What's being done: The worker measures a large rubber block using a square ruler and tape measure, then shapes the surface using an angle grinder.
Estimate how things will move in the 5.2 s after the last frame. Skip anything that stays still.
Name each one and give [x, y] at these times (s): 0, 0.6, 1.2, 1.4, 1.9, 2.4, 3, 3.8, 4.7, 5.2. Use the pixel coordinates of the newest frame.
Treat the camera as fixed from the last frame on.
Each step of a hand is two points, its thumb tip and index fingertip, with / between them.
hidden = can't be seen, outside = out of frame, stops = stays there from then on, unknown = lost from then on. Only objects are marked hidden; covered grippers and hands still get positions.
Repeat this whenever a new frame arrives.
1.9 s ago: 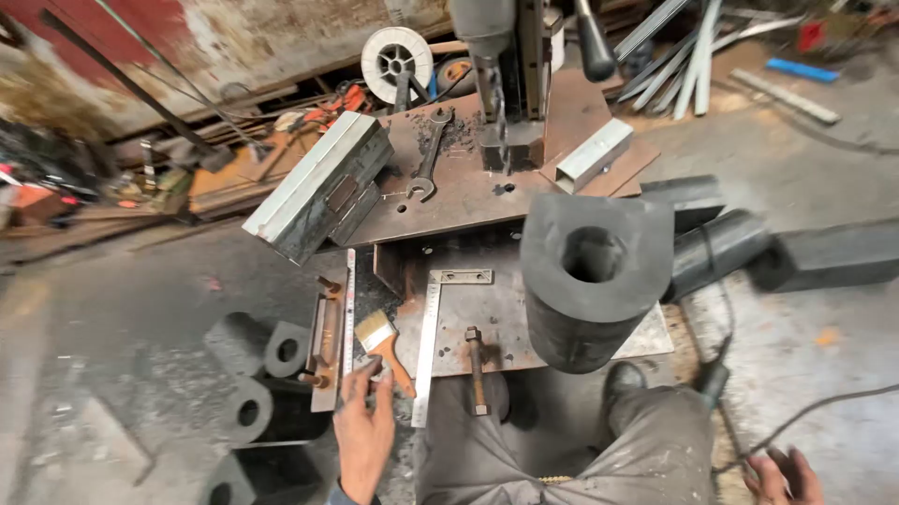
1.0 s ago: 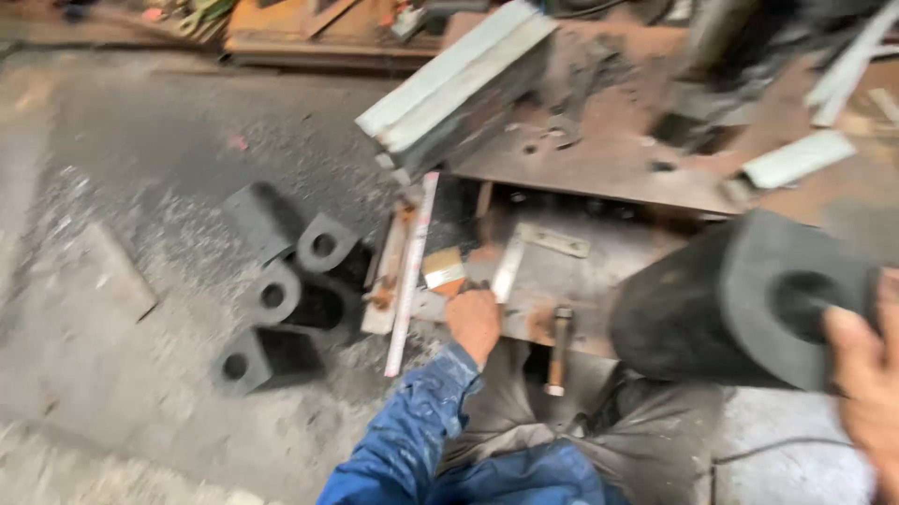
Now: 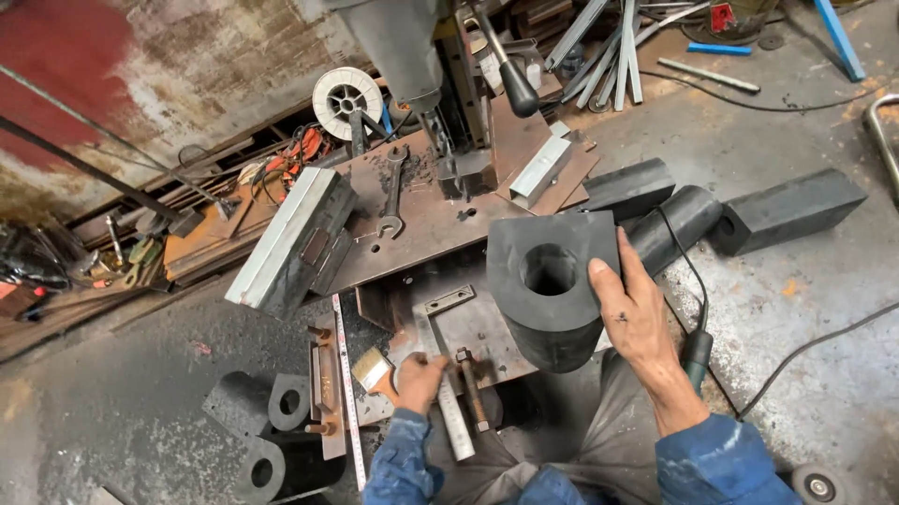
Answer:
steel try square ruler: [434, 353] [451, 238] [545, 225] [544, 224] [550, 229] stops
left hand: [441, 359]/[423, 362] [420, 276]/[417, 268] [518, 234]/[520, 223] [516, 234]/[522, 218] [504, 230]/[509, 219] [489, 231]/[491, 223] [492, 223]/[494, 217] [538, 227]/[545, 218] [483, 238]/[474, 215] [500, 261]/[492, 236]
right hand: [599, 263]/[621, 231] [614, 264]/[630, 228] [615, 251]/[620, 236] [615, 251]/[620, 242] [619, 258]/[625, 253] [606, 248]/[618, 242] [606, 249]/[609, 239] [608, 250]/[608, 238] [621, 252]/[622, 240] [626, 251]/[625, 230]

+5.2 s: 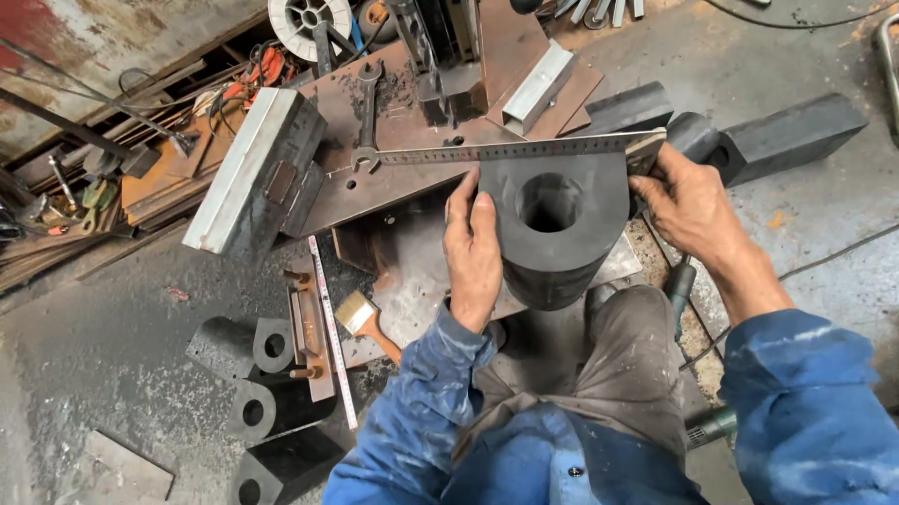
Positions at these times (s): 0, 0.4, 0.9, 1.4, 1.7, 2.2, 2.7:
large black rubber block with a bore: [552, 224] [547, 210] [559, 191] [556, 192] [563, 195] [542, 196] [536, 188]
steel try square ruler: [541, 149] [528, 132] [538, 109] [526, 105] [555, 105] [544, 122] [544, 122]
left hand: [481, 200]/[473, 171] [470, 187]/[460, 159] [473, 162]/[463, 138] [471, 160]/[463, 138] [483, 158]/[483, 139] [471, 170]/[469, 143] [467, 167]/[466, 138]
right hand: [634, 179]/[634, 153] [625, 158]/[626, 138] [633, 142]/[638, 121] [633, 143]/[639, 130] [642, 153]/[652, 145] [628, 162]/[632, 153] [622, 159]/[628, 152]

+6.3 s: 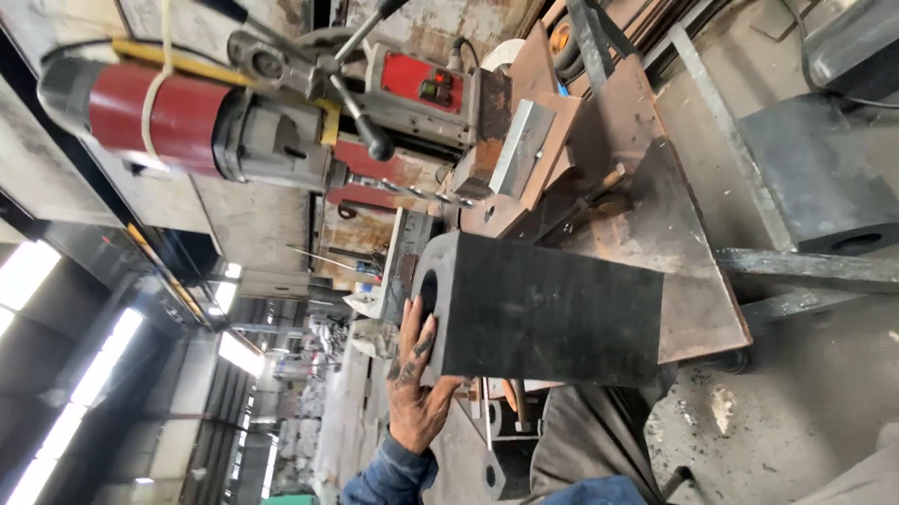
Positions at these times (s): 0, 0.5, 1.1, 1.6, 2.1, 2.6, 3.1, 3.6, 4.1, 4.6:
large black rubber block with a bore: [541, 311] [508, 290] [480, 281] [480, 281] [485, 288] [481, 257] [484, 265] [478, 269] stops
steel try square ruler: hidden hidden [529, 359] [428, 310] [459, 304] [457, 285] [456, 293] [446, 297] [443, 293] [438, 287]
left hand: [468, 371]/[435, 319] [463, 363]/[421, 322] [510, 483]/[463, 435] [462, 412]/[450, 416] [466, 397]/[461, 385] [430, 348]/[435, 346] [432, 347]/[442, 350] [413, 351]/[427, 347] [408, 344]/[422, 333] [404, 341]/[415, 325]

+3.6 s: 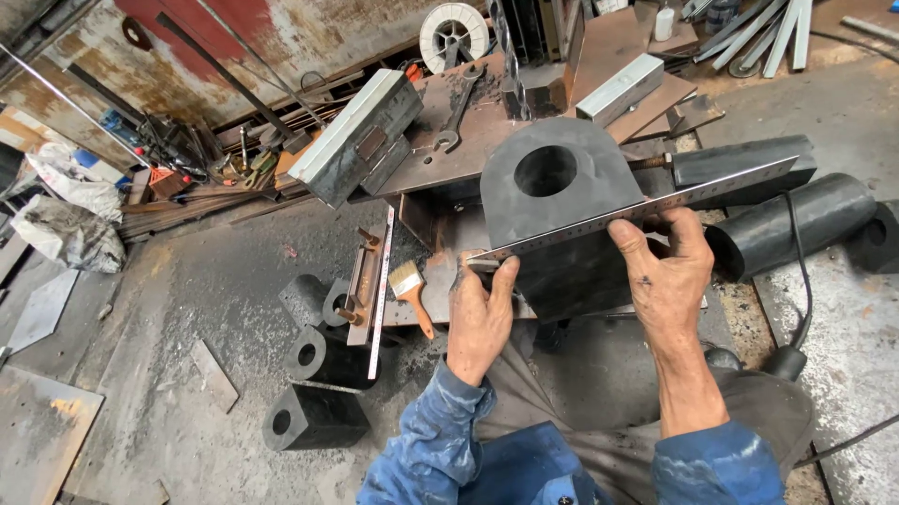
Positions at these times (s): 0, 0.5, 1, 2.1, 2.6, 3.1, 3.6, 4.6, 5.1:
left hand: [512, 262]/[498, 266] [531, 250]/[505, 250] [524, 246]/[504, 239] [523, 251]/[507, 243] [522, 248]/[503, 240] [525, 252]/[504, 245] [528, 249]/[514, 247] [527, 256]/[506, 248] [529, 257]/[509, 251]
right hand: [614, 225]/[638, 206] [628, 211]/[643, 204] [622, 204]/[635, 209] [621, 207]/[634, 209] [623, 207]/[636, 212] [623, 214]/[677, 198] [626, 214]/[663, 177] [623, 217]/[667, 176] [627, 217]/[674, 178]

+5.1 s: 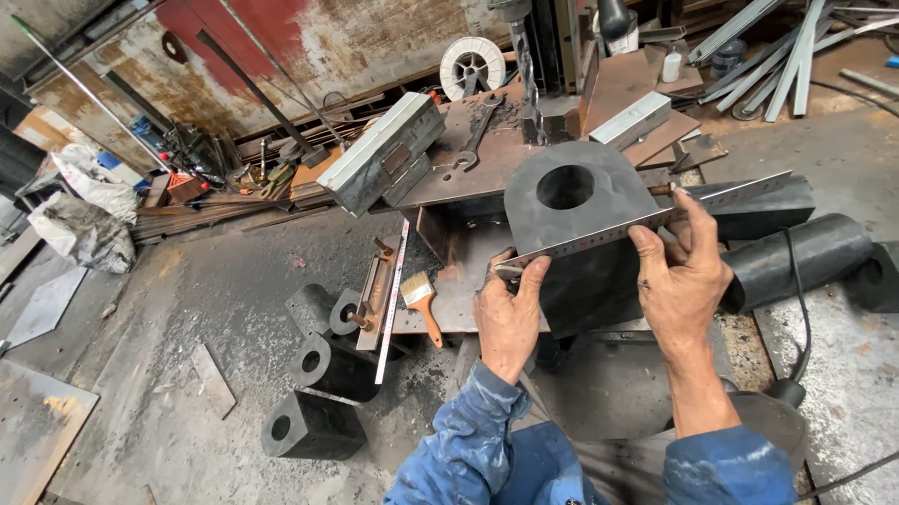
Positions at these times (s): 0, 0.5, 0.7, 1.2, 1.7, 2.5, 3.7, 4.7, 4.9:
large black rubber block with a bore: [580, 233] [578, 234] [579, 235] [581, 230] [617, 234] [624, 295] [654, 295] stops
steel try square ruler: [615, 231] [614, 234] [615, 236] [683, 375] [709, 375] [798, 354] outside outside outside
white tape measure strip: [392, 302] [392, 302] [392, 302] [392, 302] [392, 302] [392, 302] [432, 303] [698, 297] [710, 309]
left hand: [543, 260]/[520, 255] [540, 261]/[518, 256] [541, 261]/[518, 257] [646, 436]/[628, 387] [676, 254]/[621, 193] [541, 298]/[522, 249] [434, 373]/[432, 379] [544, 318]/[541, 306] [535, 310]/[536, 300]
right hand: [635, 227]/[680, 193] [635, 229]/[676, 196] [637, 232]/[678, 198] [711, 361]/[731, 342] [703, 363]/[685, 365] [755, 343]/[738, 376] [846, 475]/[810, 473] [878, 312]/[856, 318] [842, 307]/[845, 325]

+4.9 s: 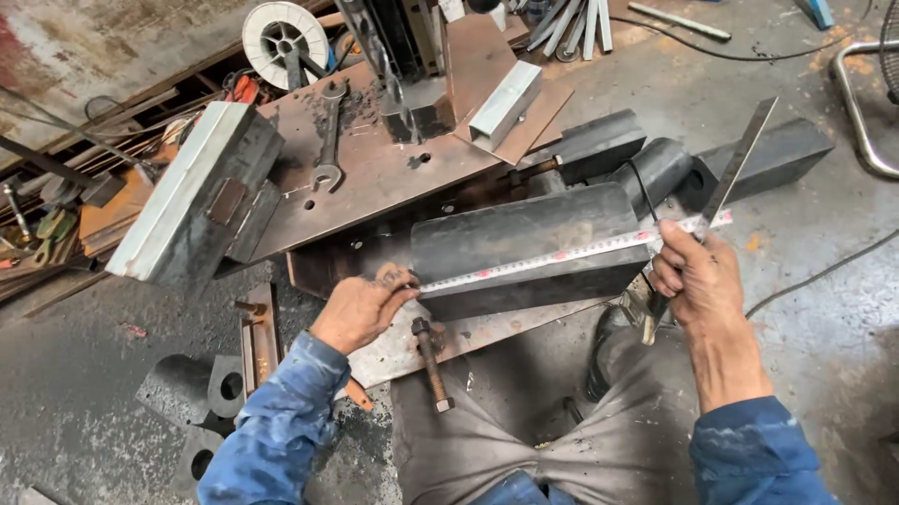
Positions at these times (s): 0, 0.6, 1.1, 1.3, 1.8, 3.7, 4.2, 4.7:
steel try square ruler: [709, 210] [700, 218] [704, 221] [706, 225] [709, 225] [693, 360] stops
white tape measure strip: [576, 252] [562, 245] [563, 240] [564, 240] [549, 243] [505, 293] [458, 299] [508, 290]
left hand: [412, 294]/[411, 283] [398, 283]/[401, 278] [400, 280]/[403, 275] [400, 279]/[402, 274] [402, 277]/[402, 273] [413, 302]/[417, 294] stops
right hand: [671, 224]/[674, 237] [653, 235]/[652, 237] [656, 237]/[655, 239] [659, 240]/[659, 244] [657, 242]/[658, 249] [715, 320]/[726, 325] unknown

